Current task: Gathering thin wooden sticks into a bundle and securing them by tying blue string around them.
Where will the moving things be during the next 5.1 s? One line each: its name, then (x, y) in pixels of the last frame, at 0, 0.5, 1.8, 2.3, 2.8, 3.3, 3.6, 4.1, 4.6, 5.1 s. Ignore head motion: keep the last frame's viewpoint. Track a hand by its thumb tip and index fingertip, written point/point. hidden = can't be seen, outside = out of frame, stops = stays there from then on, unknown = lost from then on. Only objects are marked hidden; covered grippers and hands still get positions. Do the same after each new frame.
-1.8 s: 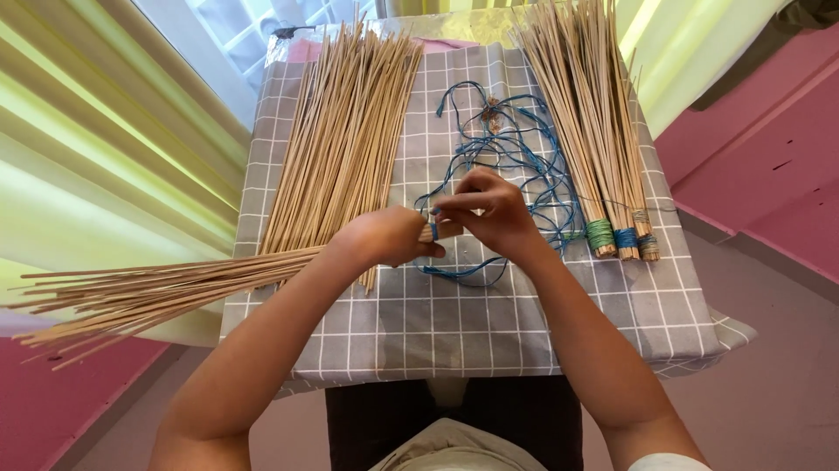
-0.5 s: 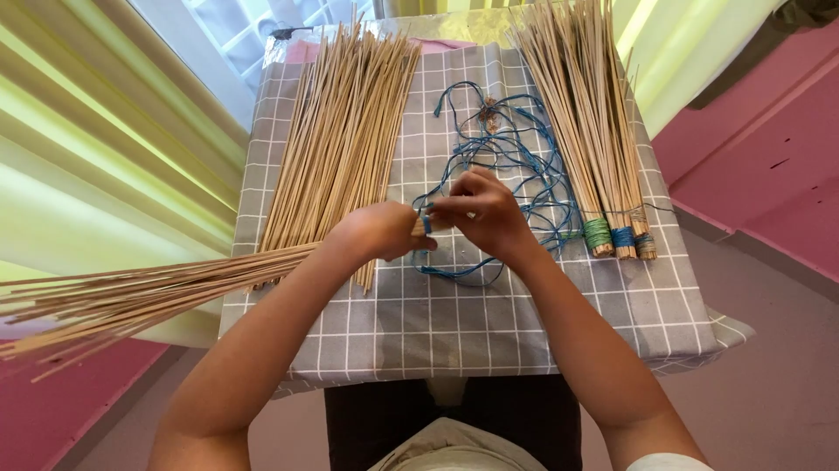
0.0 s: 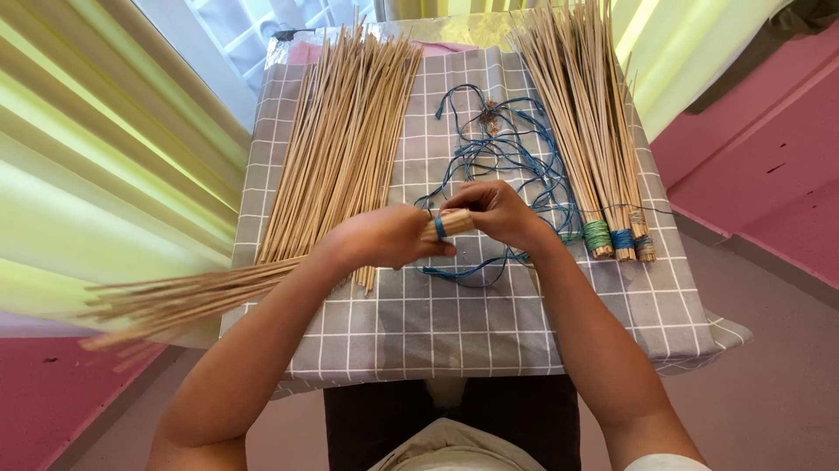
bundle of thin wooden sticks: (271, 275) (235, 285) (251, 283) (253, 281) (230, 281) (245, 283) (265, 279) (230, 286) (237, 282) (250, 271)
blue tying string: (439, 226) (406, 202) (438, 253) (415, 204) (421, 226) (437, 242) (433, 221) (413, 210) (434, 243) (419, 205)
left hand: (445, 249)/(424, 251) (419, 229)/(388, 228) (440, 278)/(412, 282) (425, 223)/(403, 234) (426, 251)/(393, 255) (440, 264)/(407, 273) (437, 241)/(417, 249) (420, 238)/(392, 233) (436, 265)/(407, 271) (425, 227)/(403, 234)
right hand: (442, 217)/(437, 212) (427, 209)/(427, 209) (435, 233)/(430, 224) (427, 225)/(422, 222) (429, 212)/(423, 216) (437, 225)/(433, 215) (438, 219)/(432, 212) (426, 209)/(422, 210) (439, 223)/(434, 215) (430, 224)/(421, 219)

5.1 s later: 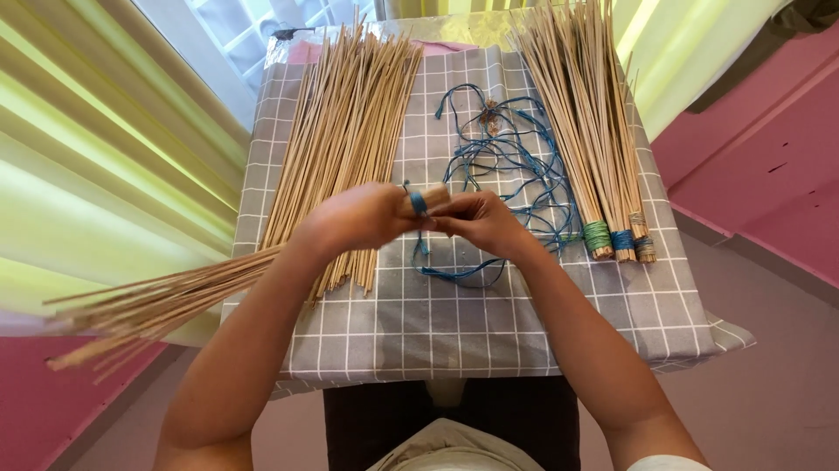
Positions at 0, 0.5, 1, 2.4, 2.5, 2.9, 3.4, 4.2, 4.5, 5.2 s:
bundle of thin wooden sticks: (249, 271) (224, 277) (236, 274) (229, 286) (229, 288) (243, 284) (247, 294) (248, 300) (251, 306) (268, 311)
blue tying string: (418, 204) (419, 222) (435, 240) (429, 238) (434, 245) (440, 246) (410, 197) (412, 197) (415, 211) (445, 230)
left hand: (425, 227)/(403, 233) (419, 248)/(395, 240) (439, 263)/(409, 265) (430, 259)/(406, 257) (431, 270)/(408, 263) (444, 268)/(415, 269) (427, 219)/(391, 231) (427, 219)/(397, 229) (424, 230)/(402, 240) (447, 248)/(426, 247)
right hand: (430, 223)/(421, 219) (429, 207)/(426, 207) (434, 224)/(428, 215) (437, 220)/(434, 214) (436, 222)/(433, 213) (434, 222)/(431, 215) (432, 216)/(421, 207) (440, 225)/(426, 217) (427, 219)/(422, 210) (443, 211)/(439, 211)

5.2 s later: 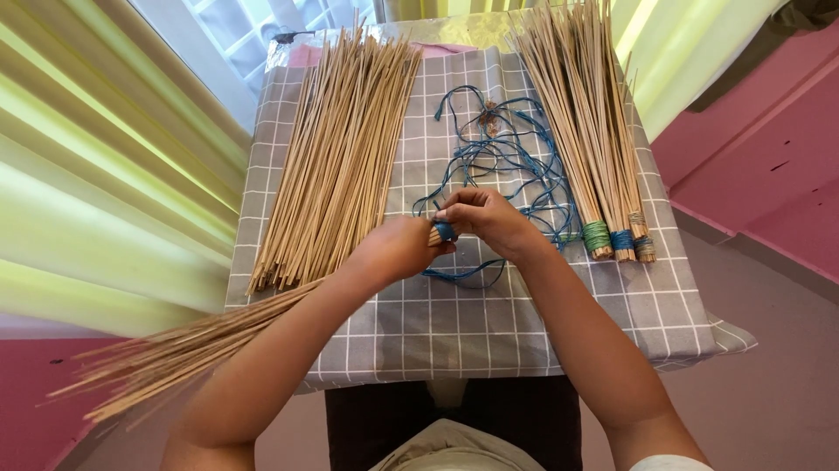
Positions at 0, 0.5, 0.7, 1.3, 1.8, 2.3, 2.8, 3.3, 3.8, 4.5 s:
bundle of thin wooden sticks: (269, 311) (295, 329) (289, 326) (327, 332) (336, 334) (345, 350) (351, 339) (350, 339) (347, 337) (358, 341)
blue tying string: (444, 230) (447, 234) (444, 235) (446, 237) (447, 234) (450, 231) (453, 225) (454, 225) (456, 221) (454, 215)
left hand: (447, 248)/(426, 247) (459, 249)/(432, 268) (454, 251)/(428, 272) (462, 252)/(430, 275) (463, 256)/(433, 274) (433, 226)/(422, 247) (437, 196)/(432, 213) (440, 194)/(431, 209) (466, 234)/(444, 207) (463, 227)/(445, 199)
right hand: (442, 211)/(438, 212) (438, 214)/(437, 216) (439, 217)/(436, 218) (436, 218)/(431, 217) (436, 217)/(433, 215) (439, 215)/(438, 216) (442, 209)/(439, 211) (441, 207)/(441, 208) (445, 205)/(444, 205) (448, 196)/(445, 196)

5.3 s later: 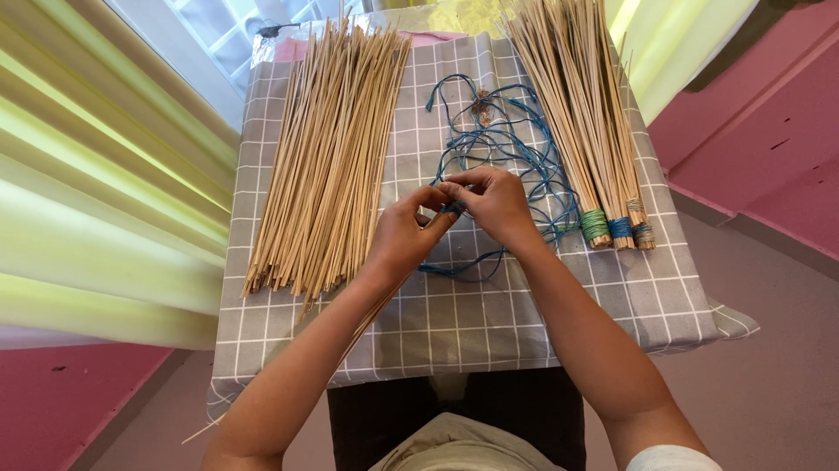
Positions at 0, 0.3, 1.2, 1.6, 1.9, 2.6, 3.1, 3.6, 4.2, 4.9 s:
bundle of thin wooden sticks: (358, 334) (358, 328) (362, 317) (363, 319) (359, 320) (367, 317) stops
left hand: (455, 212)/(448, 200) (447, 210)/(443, 200) (440, 209)/(441, 182) (443, 206)/(442, 197) (441, 209)/(445, 203) (446, 207)/(445, 207) (445, 205)/(446, 206) (446, 207)/(451, 202) (445, 202)/(447, 198) (442, 203)/(446, 196)
right hand: (446, 183)/(445, 177) (453, 178)/(452, 173) (452, 187)/(446, 186) (454, 180)/(452, 179) (449, 179)/(451, 177) (426, 186)/(426, 177) (423, 184)/(423, 179) (449, 166)/(445, 167) (455, 203)/(446, 196) (454, 199)/(448, 194)

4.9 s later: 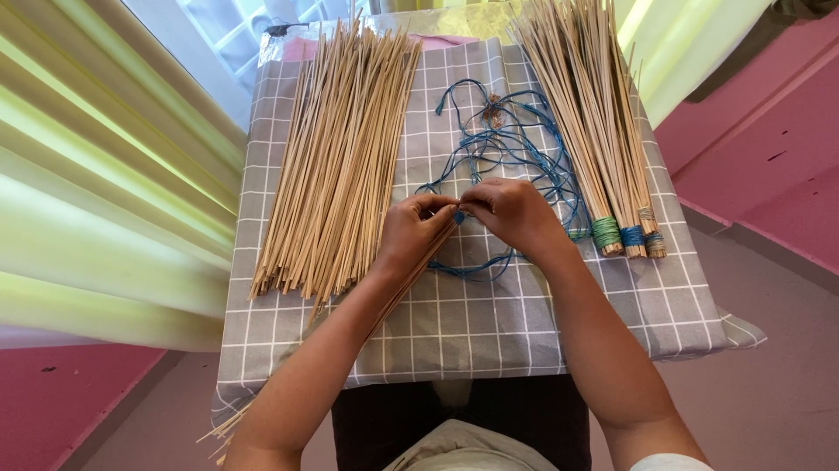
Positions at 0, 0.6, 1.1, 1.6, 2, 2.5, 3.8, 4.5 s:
left hand: (453, 207)/(458, 201) (445, 207)/(450, 203) (438, 207)/(436, 209) (445, 207)/(443, 207) stops
right hand: (465, 204)/(460, 199) (465, 211)/(457, 199) (458, 210)/(455, 202) (462, 208)/(456, 204) (460, 210)/(453, 207) (454, 209)/(445, 209) (457, 195)/(458, 188) (457, 205)/(453, 200)

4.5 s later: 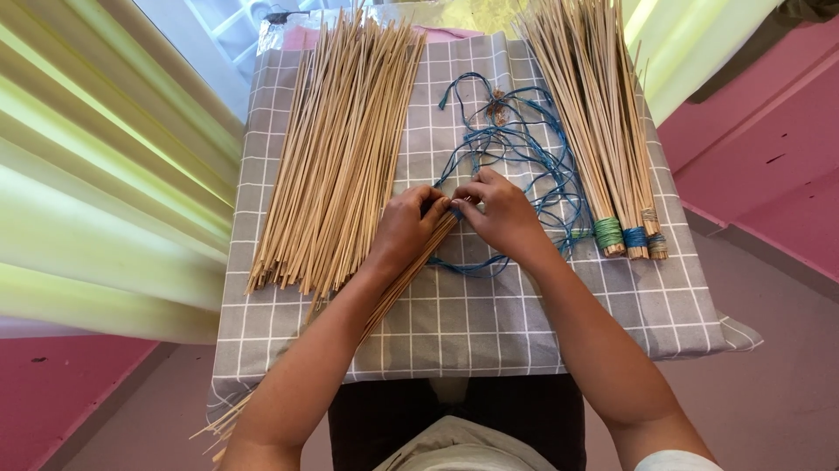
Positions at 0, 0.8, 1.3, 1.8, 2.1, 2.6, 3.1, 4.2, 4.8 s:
right hand: (459, 202)/(455, 197) (461, 193)/(459, 191) (457, 208)/(457, 201) (468, 184)/(472, 180) (459, 212)/(461, 201) (461, 214)/(463, 215) (461, 221)/(465, 222) (464, 201)/(469, 205) (458, 219)/(462, 219)

